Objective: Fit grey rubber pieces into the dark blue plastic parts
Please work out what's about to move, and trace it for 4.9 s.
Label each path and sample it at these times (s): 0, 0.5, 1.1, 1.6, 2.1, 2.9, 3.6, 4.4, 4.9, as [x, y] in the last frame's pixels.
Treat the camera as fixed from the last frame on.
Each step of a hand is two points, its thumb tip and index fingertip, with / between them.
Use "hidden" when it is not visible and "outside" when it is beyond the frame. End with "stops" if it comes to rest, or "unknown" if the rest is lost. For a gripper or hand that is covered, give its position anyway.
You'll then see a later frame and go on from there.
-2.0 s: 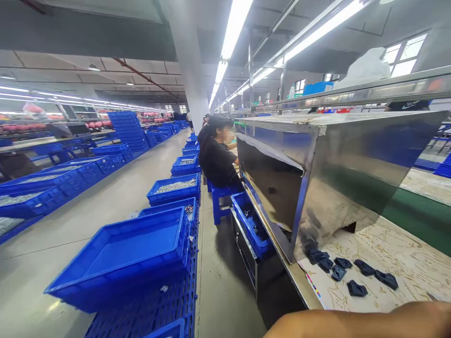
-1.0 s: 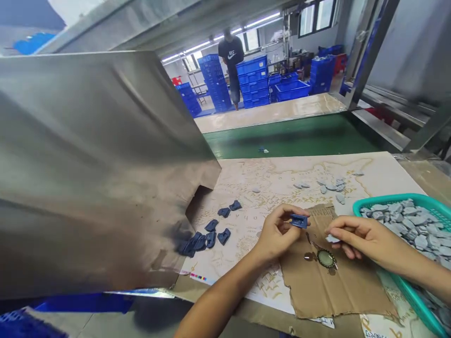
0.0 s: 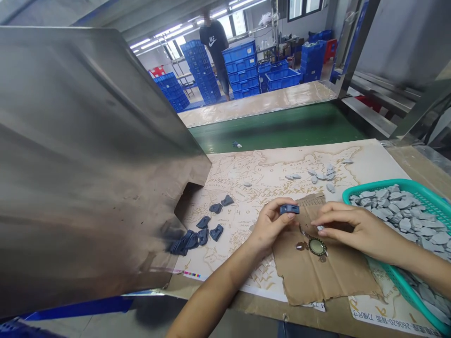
dark blue plastic part: [289, 208] [292, 210] [300, 223] [307, 229] [308, 230] [305, 230] [290, 212] [291, 140] [291, 140]
grey rubber piece: [321, 228] [314, 245] [325, 227] [328, 228] [324, 228] [322, 230] [290, 200] [297, 142] [297, 142]
dark blue plastic part: [227, 200] [227, 200] [227, 200] [227, 200] [227, 200] [227, 200] [227, 200] [228, 192] [299, 223]
left hand: [298, 214]/[295, 205] [302, 210]/[294, 209] [311, 226]/[307, 222] [319, 235]/[309, 230] [322, 237]/[311, 231] [322, 235]/[310, 229] [279, 198]/[293, 220] [226, 195]/[229, 193] [297, 229]/[300, 222]
right hand: [316, 230]/[311, 231] [317, 245]/[313, 252] [327, 227]/[320, 224] [325, 226]/[323, 227] [321, 227]/[328, 234] [319, 231]/[319, 233] [288, 194]/[286, 204] [308, 130]/[313, 126] [379, 209]/[364, 205]

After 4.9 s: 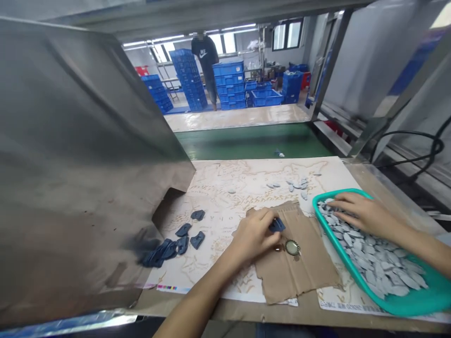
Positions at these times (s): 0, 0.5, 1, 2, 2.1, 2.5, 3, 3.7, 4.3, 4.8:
dark blue plastic part: [277, 224] [271, 213] [263, 208] [261, 205] [261, 204] [257, 203] [263, 206] [270, 212] [268, 217] [272, 219]
grey rubber piece: hidden hidden hidden [290, 241] [289, 240] [286, 243] [284, 246] [289, 210] [285, 215] [283, 217]
left hand: [275, 229]/[278, 224] [277, 216]/[278, 201] [266, 209]/[268, 198] [269, 209]/[263, 195] [268, 209]/[262, 198] [265, 206]/[260, 198] [270, 214]/[265, 196] [276, 217]/[272, 208] [276, 221]/[266, 215] [279, 224]/[270, 219]
right hand: [337, 211]/[328, 209] [340, 211]/[337, 217] [337, 212]/[329, 203] [285, 240]/[283, 241] [285, 240]/[281, 238] [281, 247]/[287, 248] [284, 245]/[290, 248] [288, 211]/[291, 209] [284, 214]/[289, 218] [283, 214]/[288, 219]

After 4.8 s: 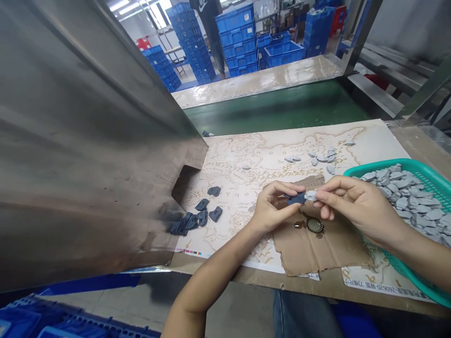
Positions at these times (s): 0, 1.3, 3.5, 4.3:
dark blue plastic part: [297, 198] [302, 112] [257, 129] [257, 129]
grey rubber piece: [311, 195] [308, 111] [262, 132] [262, 132]
dark blue plastic part: [214, 191] [215, 186] hidden [292, 188]
grey rubber piece: hidden hidden [341, 209] [306, 191]
left hand: [305, 204]/[293, 197] [220, 191]/[214, 184] unknown
right hand: [313, 192]/[316, 198] [290, 105]/[301, 115] [355, 211]/[339, 207] [312, 191]/[298, 187]

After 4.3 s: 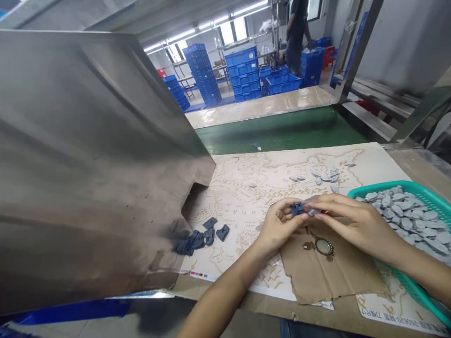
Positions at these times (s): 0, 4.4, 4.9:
dark blue plastic part: [223, 232] [225, 303] hidden
left hand: [312, 214]/[302, 204] [226, 335]/[225, 307] outside

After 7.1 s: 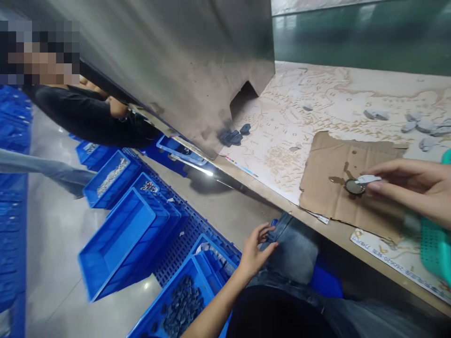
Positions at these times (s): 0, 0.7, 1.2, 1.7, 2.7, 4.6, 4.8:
dark blue plastic part: [273, 225] [330, 172] [296, 158] [305, 162] [360, 186] outside outside
grey rubber piece: [368, 178] [384, 184] [381, 182] [377, 180] [382, 189] hidden hidden
dark blue plastic part: hidden [242, 137] [242, 137] [242, 137] [242, 137] [271, 153] [306, 164]
left hand: [276, 242]/[272, 226] [333, 176]/[326, 162] [291, 155]/[297, 153] [307, 167]/[299, 158] [344, 175]/[327, 204] [272, 153]/[271, 145] [309, 165]/[309, 160]
right hand: [364, 184]/[360, 178] [375, 187]/[368, 193] unknown

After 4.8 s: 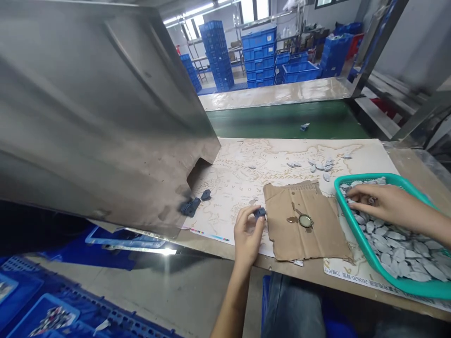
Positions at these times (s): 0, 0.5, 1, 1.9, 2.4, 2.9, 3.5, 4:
dark blue plastic part: [259, 213] [265, 219] [265, 221] [268, 226] [284, 234] [288, 238] [278, 210] hidden
grey rubber piece: [350, 200] [347, 203] [311, 202] [304, 214] [307, 227] [302, 234] [288, 210] hidden
left hand: [261, 214]/[261, 209] [268, 221]/[267, 214] [268, 223]/[270, 216] [271, 228]/[271, 220] [288, 238]/[289, 226] [297, 241]/[296, 230] [276, 224]/[272, 208] [209, 195]/[209, 190]
right hand: [346, 203]/[345, 203] [347, 208]/[337, 199] [307, 204]/[310, 203] [304, 212]/[296, 210] [309, 224]/[303, 222] [316, 240]/[301, 238] [296, 207]/[283, 210] unknown

